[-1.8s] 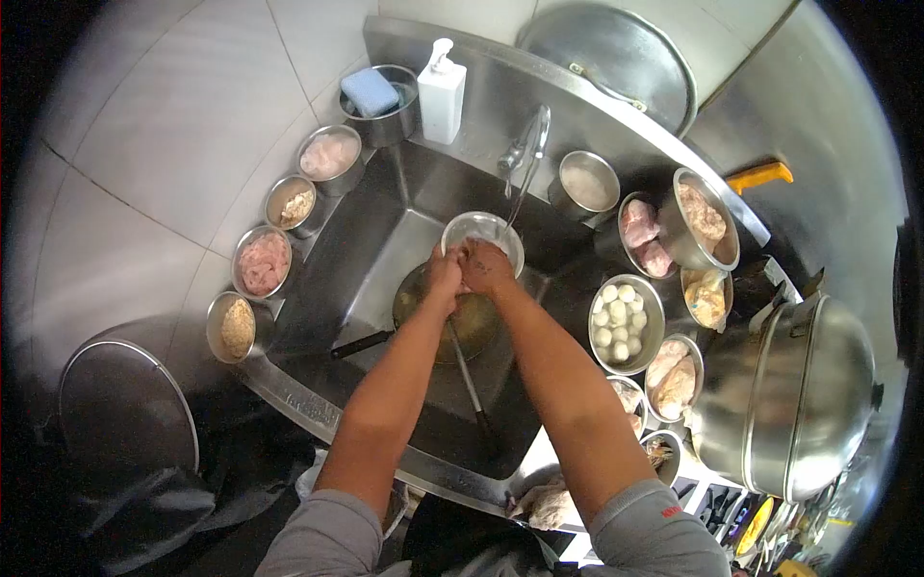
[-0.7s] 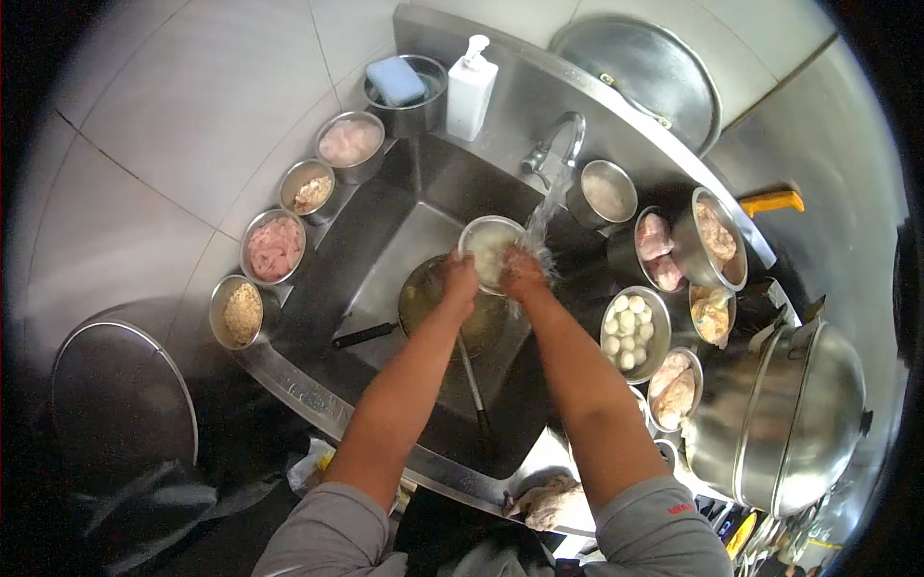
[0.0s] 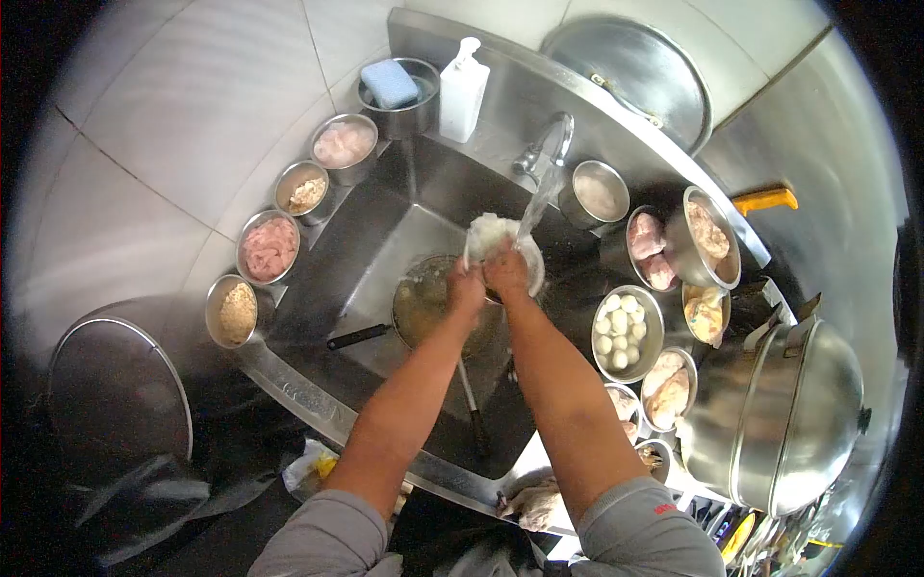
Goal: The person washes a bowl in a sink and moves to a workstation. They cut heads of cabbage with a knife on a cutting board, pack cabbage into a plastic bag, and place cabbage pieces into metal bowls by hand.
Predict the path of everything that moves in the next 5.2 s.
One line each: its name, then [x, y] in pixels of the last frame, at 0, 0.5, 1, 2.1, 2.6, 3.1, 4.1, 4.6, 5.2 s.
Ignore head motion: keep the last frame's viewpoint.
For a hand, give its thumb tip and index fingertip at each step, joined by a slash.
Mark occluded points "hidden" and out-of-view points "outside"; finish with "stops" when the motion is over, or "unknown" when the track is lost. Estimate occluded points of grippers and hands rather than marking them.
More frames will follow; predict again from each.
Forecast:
small steel bowl: [504, 260] [487, 272] [473, 262] [444, 299] [426, 413] outside outside outside hidden
left hand: [476, 263]/[473, 254] [468, 275]/[470, 261] [452, 270]/[452, 249] [415, 293]/[433, 270] [406, 422]/[432, 408] outside outside outside unknown
right hand: [481, 259]/[488, 247] [503, 250]/[489, 255] [492, 253]/[492, 251] [480, 247]/[485, 243] [460, 496]/[465, 467] outside/[572, 558] outside outside outside

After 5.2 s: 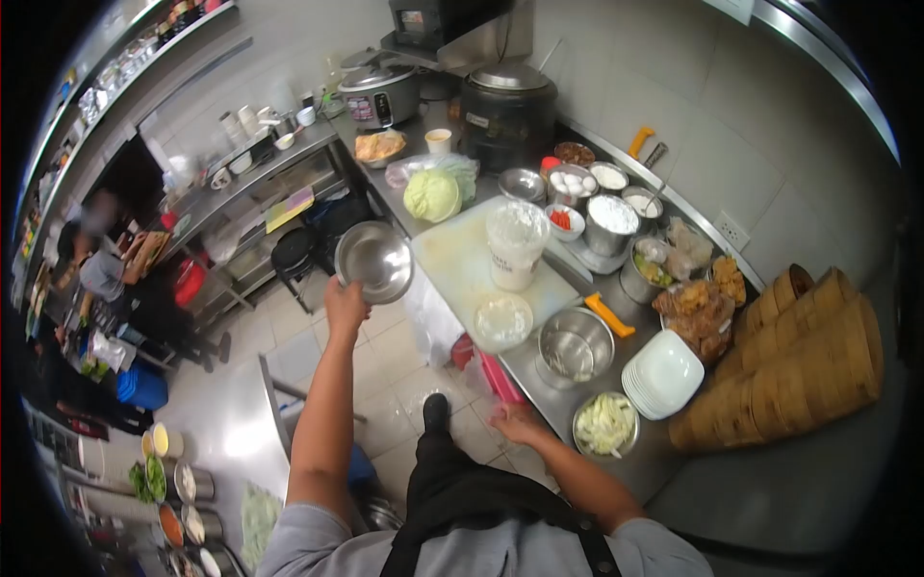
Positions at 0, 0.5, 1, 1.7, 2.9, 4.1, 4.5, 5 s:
small steel bowl: [374, 261] [516, 186] stops
clear plastic tub of white powder: [515, 244] [515, 244] [525, 243] [517, 246] [517, 204] hidden hidden hidden
round clear plastic lid: [502, 322] [502, 322] [505, 324] [519, 225] [517, 187] hidden hidden hidden
left hand: [356, 279]/[355, 279] [495, 178]/[496, 190] [500, 196]/[498, 211] [516, 206]/[511, 217] [495, 222]/[515, 184] [413, 174]/[418, 182] [480, 240]/[487, 239] [512, 264]/[519, 256]
right hand: [488, 421]/[495, 412] [508, 351]/[499, 370] [509, 345]/[511, 351] [506, 234]/[516, 228] [517, 207]/[550, 199] outside [519, 322]/[524, 329] [516, 365]/[531, 359]

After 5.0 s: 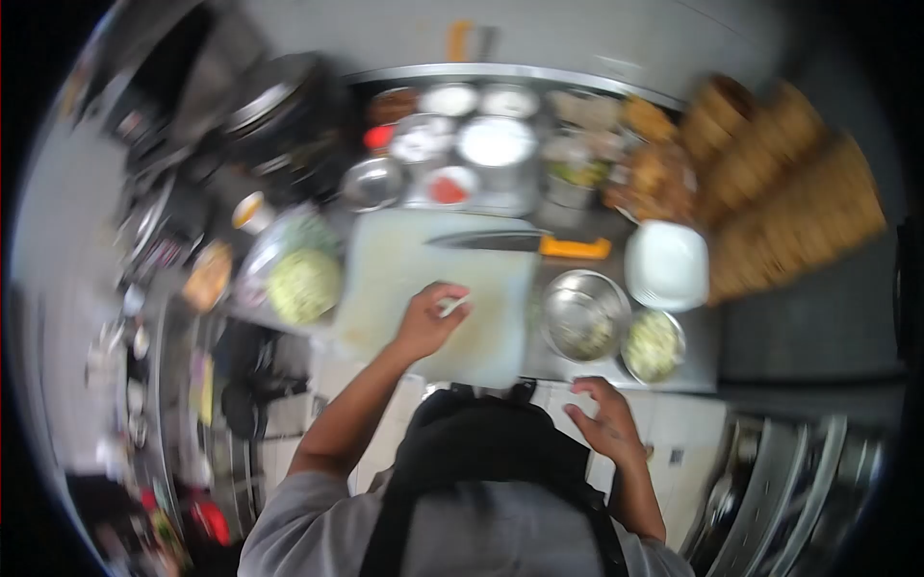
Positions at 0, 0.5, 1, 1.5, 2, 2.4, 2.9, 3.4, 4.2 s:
large orange-handled knife: [520, 242] [500, 242] [513, 240] [421, 216] [306, 253] [361, 224] [394, 267] [401, 309] [378, 315]
cabbage (leafy half once cut): [303, 286] [304, 284] [297, 296] [303, 306] [296, 303] [355, 278] [374, 282] [384, 273] [376, 286]
left hand: [466, 308]/[464, 292] [275, 276]/[272, 299] [282, 301]/[275, 292] [284, 326]/[280, 314] [279, 315]/[272, 292] [331, 287]/[322, 257] [351, 290]/[327, 255] [360, 267]/[353, 248] [361, 273]/[358, 257]
right hand: [570, 405]/[578, 389] [548, 252]/[550, 235] [556, 266]/[563, 240] [469, 262]/[488, 252] [303, 299]/[320, 299] [355, 281]/[377, 283] [407, 307]/[420, 318] [425, 344]/[444, 354] [406, 349]/[427, 357]

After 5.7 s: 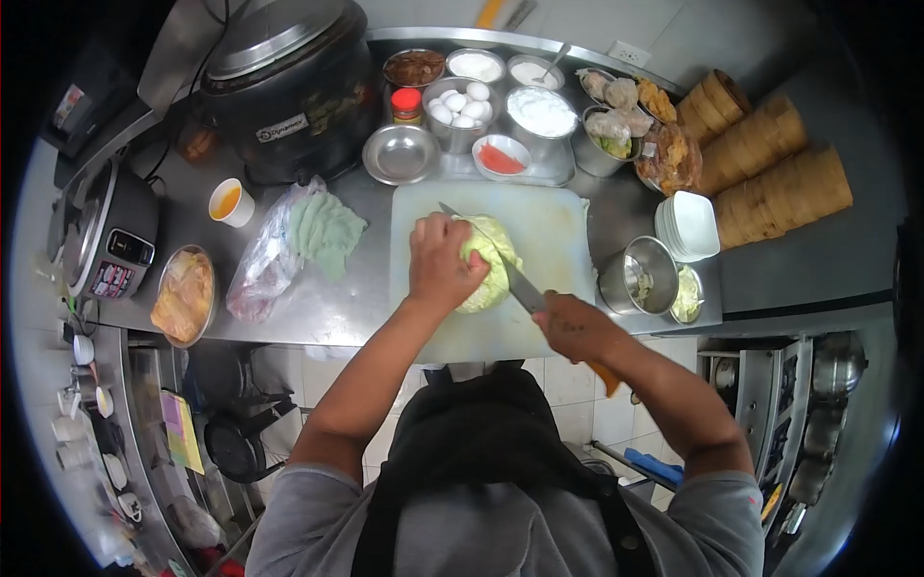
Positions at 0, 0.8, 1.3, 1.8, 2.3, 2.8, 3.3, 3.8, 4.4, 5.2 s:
large orange-handled knife: [523, 291] [514, 273] [527, 290] [523, 285] [511, 273] [505, 260] [528, 271] [535, 296] [529, 281] [510, 284]
cabbage (leafy half once cut): [474, 263] [498, 266] [499, 265] [502, 268] [510, 261] [511, 255] [526, 267] [525, 262] [583, 257] [590, 252]
round cabbage half: hidden hidden hidden hidden hidden hidden hidden hidden [462, 270] [421, 286]
left hand: [475, 256]/[469, 235] [479, 265]/[475, 244] [484, 262]/[481, 238] [482, 269]/[479, 241] [528, 263]/[498, 231] [520, 255]/[510, 227] [534, 269]/[525, 239] [532, 270]/[524, 240] [458, 281]/[422, 246] [416, 307]/[399, 292]
right hand: [538, 321]/[550, 325] [523, 314]/[536, 311] [542, 328]/[562, 323] [539, 330]/[557, 321] [525, 317]/[542, 308] [515, 311]/[534, 309] [527, 325]/[544, 324] [541, 337]/[555, 329] [542, 324]/[553, 322] [583, 302]/[601, 269]

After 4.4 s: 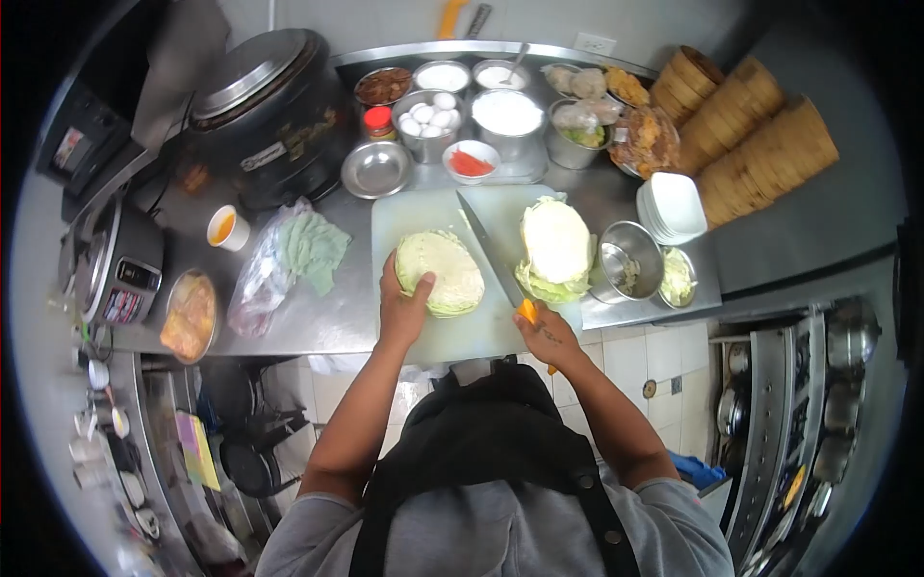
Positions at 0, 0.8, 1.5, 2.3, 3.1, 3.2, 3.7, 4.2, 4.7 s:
cabbage (leafy half once cut): [556, 248] [562, 242] [545, 234] [523, 214] [409, 193] [353, 240] [216, 490] outside outside
round cabbage half: [439, 273] [400, 290] [401, 294] [406, 301] stops
left hand: [431, 281]/[396, 252] [390, 308]/[377, 296] [374, 313]/[355, 307] [402, 350]/[389, 341] [318, 416]/[320, 376] [275, 439]/[277, 388] [237, 570]/[236, 527] outside outside
right hand: [519, 317]/[533, 315] [554, 291]/[568, 255] [562, 259]/[572, 263] [543, 229]/[539, 221] [433, 260]/[424, 200] [363, 317]/[345, 259] [214, 530]/[204, 510] outside [165, 563]/[174, 564]

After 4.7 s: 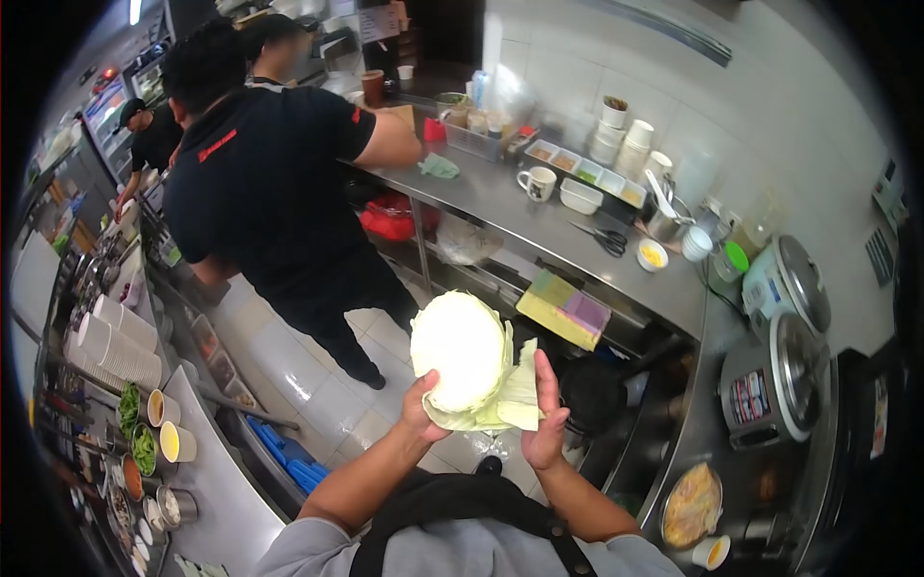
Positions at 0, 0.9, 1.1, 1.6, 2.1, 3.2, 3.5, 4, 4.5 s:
cabbage (leafy half once cut): [466, 361] [320, 207] [303, 179] [283, 147] [284, 146] [272, 551] outside [283, 567] [249, 563]
clear plastic bag: hidden [483, 74] [483, 74] [507, 93] [518, 51] [219, 496] [212, 565] outside outside
left hand: [432, 372]/[470, 353] [294, 213]/[320, 203] [283, 183]/[300, 173] [275, 145]/[273, 144] [279, 147]/[276, 143] [286, 560]/[273, 561] outside outside/[287, 575] outside/[252, 565]
right hand: [570, 411]/[540, 352] [410, 199]/[409, 205] [469, 132]/[471, 133] [530, 90]/[536, 96] [540, 33]/[540, 33] [220, 484]/[222, 513] [234, 549]/[220, 555] [233, 568]/[236, 574] [217, 554]/[223, 559]

